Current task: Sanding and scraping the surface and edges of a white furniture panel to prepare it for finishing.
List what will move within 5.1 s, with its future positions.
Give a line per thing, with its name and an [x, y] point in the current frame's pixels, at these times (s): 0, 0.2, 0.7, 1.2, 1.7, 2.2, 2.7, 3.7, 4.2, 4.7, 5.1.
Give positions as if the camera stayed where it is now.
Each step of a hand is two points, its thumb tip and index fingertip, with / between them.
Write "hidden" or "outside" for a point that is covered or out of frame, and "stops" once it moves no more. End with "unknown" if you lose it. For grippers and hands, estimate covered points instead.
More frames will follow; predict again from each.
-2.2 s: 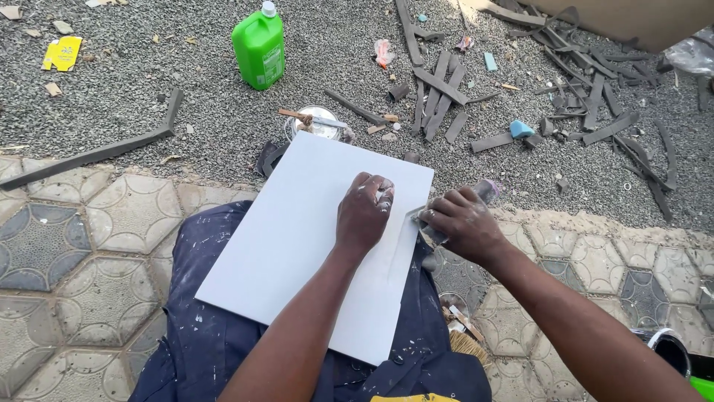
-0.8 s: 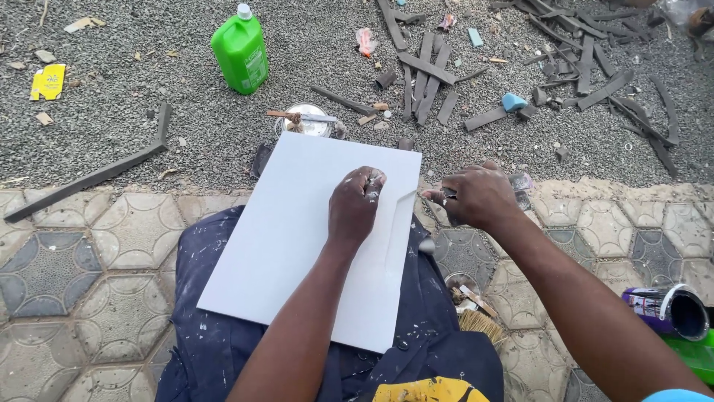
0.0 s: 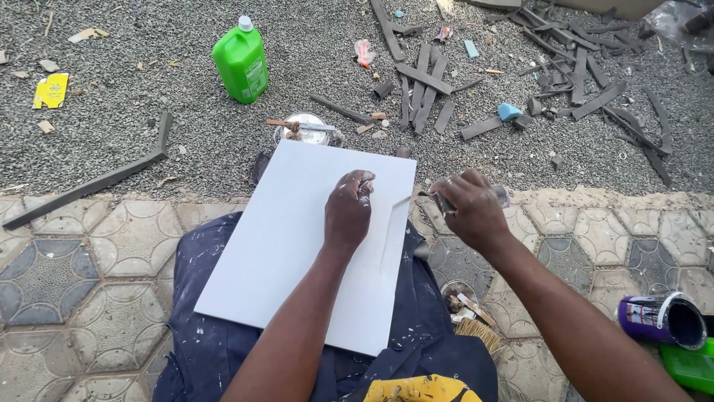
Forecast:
dark gray sandpaper sheet: [469, 200] [441, 212] [433, 226] [413, 233] [410, 229] [412, 222] [410, 230] [414, 288] [427, 306] [444, 293] [441, 269]
left hand: [366, 181]/[372, 175] [365, 183]/[371, 175] [366, 177]/[367, 171] [351, 170]/[352, 165] [355, 171]/[355, 166] [357, 173]/[357, 167] [357, 173]/[357, 168] [361, 174]/[360, 168] [355, 172]/[353, 168] [347, 167]/[342, 159] [354, 173]/[353, 159]
right hand: [440, 201]/[438, 193] [410, 223]/[409, 219] [416, 200]/[436, 186] [403, 213]/[415, 195] [388, 211]/[408, 198] [395, 200]/[413, 197] [391, 206]/[418, 192] [388, 269]/[402, 243] [392, 291]/[418, 256] [422, 270]/[425, 258] [418, 241]/[434, 233]

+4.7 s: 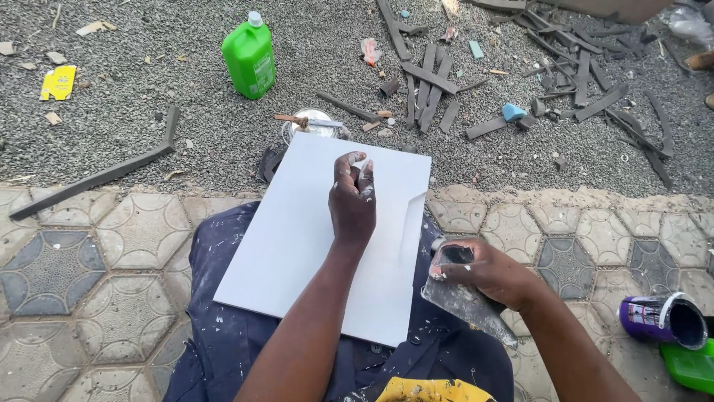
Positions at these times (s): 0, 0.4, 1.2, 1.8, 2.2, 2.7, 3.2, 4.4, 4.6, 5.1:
dark gray sandpaper sheet: [462, 293] [456, 269] [449, 215] [451, 201] [447, 198] [443, 231] [442, 209] [442, 220] [438, 242] [440, 213]
left hand: [367, 167]/[361, 159] [374, 173]/[373, 159] [376, 174]/[374, 167] [374, 176]/[372, 168] [374, 177]/[372, 167] [380, 176]/[376, 171] [368, 177]/[362, 173] stops
right hand: [440, 269]/[441, 258] [435, 241]/[447, 234] [421, 226]/[414, 218] [425, 218]/[422, 216] [423, 218]/[419, 217] [424, 256]/[415, 254] [446, 211]/[442, 201] [418, 232]/[412, 226] [417, 258]/[410, 255] [421, 244]/[414, 234]

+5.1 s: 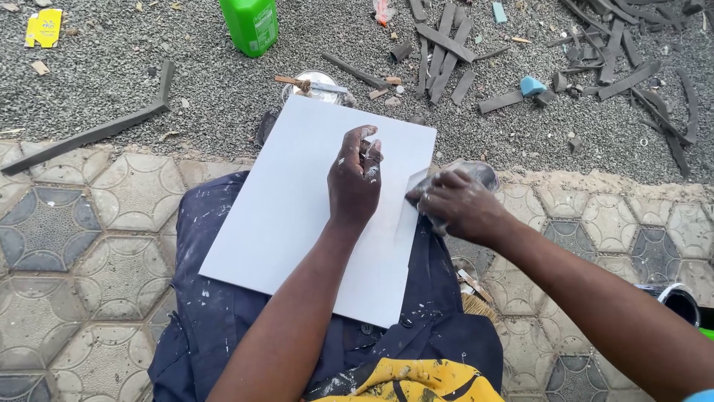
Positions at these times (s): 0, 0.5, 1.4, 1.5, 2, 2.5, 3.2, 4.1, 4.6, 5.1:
dark gray sandpaper sheet: [452, 184] [454, 178] [477, 183] [474, 188] [491, 183] [430, 192] [459, 258] [436, 288] [435, 302] [435, 306]
right hand: [428, 215]/[422, 204] [428, 197]/[422, 196] [451, 191]/[444, 183] [447, 191]/[437, 185] [465, 185]/[457, 176] [430, 195]/[430, 175] [470, 272]/[432, 275] [408, 266]/[433, 233] [408, 279]/[436, 251] [415, 280]/[429, 259]

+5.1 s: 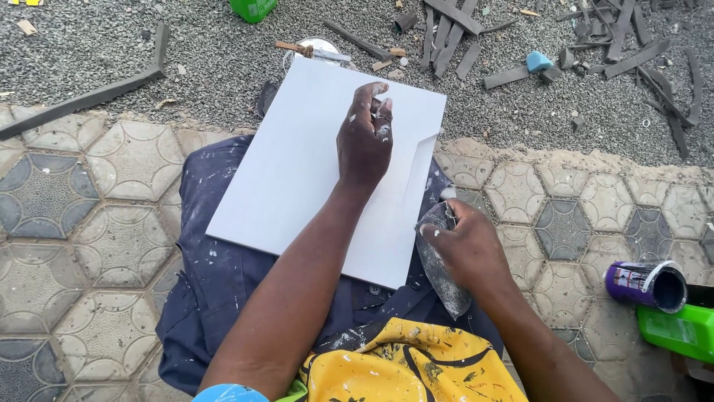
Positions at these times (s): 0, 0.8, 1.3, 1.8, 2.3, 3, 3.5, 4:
dark gray sandpaper sheet: [442, 260] [436, 279] [441, 227] [446, 211] [440, 206] [465, 155] [459, 161] [462, 147]
right hand: [423, 235]/[436, 218] [399, 266]/[428, 231] [428, 209]/[456, 177] [413, 200]/[433, 173] [404, 186]/[428, 169] [451, 148]/[448, 139] [423, 169]/[425, 172] [429, 170]/[434, 167]

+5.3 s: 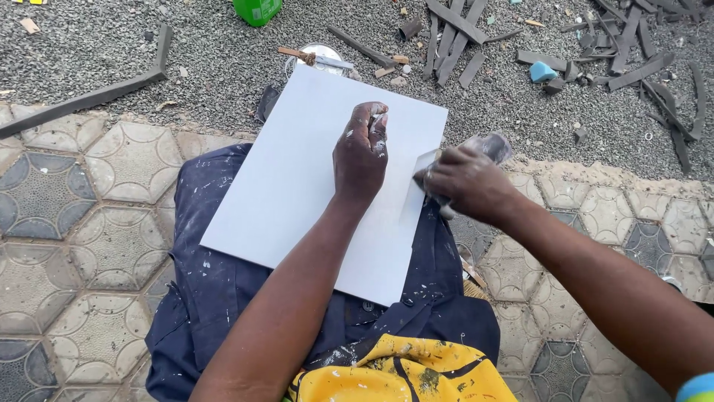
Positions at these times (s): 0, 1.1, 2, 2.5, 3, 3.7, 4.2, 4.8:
dark gray sandpaper sheet: [462, 165] [434, 206] [446, 183] [464, 172] [463, 165] [471, 169] [458, 232] [360, 216]
left hand: [381, 114]/[383, 108] [393, 119]/[387, 111] [392, 118]/[387, 112] [390, 119]/[388, 115] [390, 121]/[388, 115] [388, 119]/[387, 114] [385, 114]/[387, 99] [269, 221]/[226, 187]
right hand: [430, 185]/[432, 185] [416, 176]/[436, 174] [423, 167]/[436, 160] [433, 189]/[431, 177] [440, 173]/[436, 171] [452, 172]/[445, 175] [462, 246]/[429, 249] [341, 283]/[315, 253]

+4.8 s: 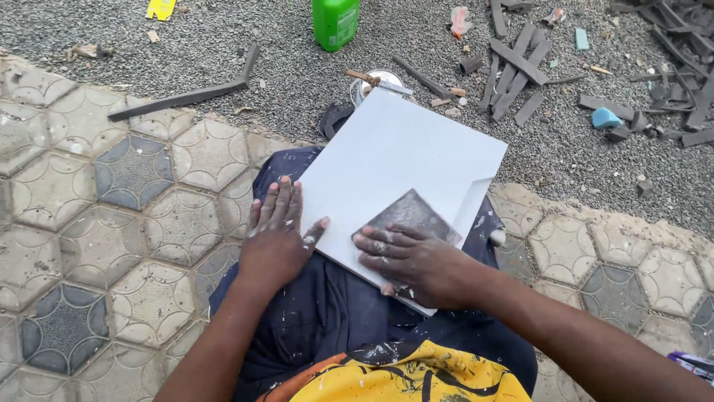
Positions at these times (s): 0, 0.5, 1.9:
white furniture panel: [395, 195] [397, 206] [411, 179]
dark gray sandpaper sheet: [408, 229] [381, 226] [469, 229]
left hand: [326, 222]/[295, 188] [309, 226]/[306, 207] [313, 231]/[307, 233]
right hand: [382, 287]/[362, 256] [353, 278]/[331, 246] [438, 260]/[426, 216]

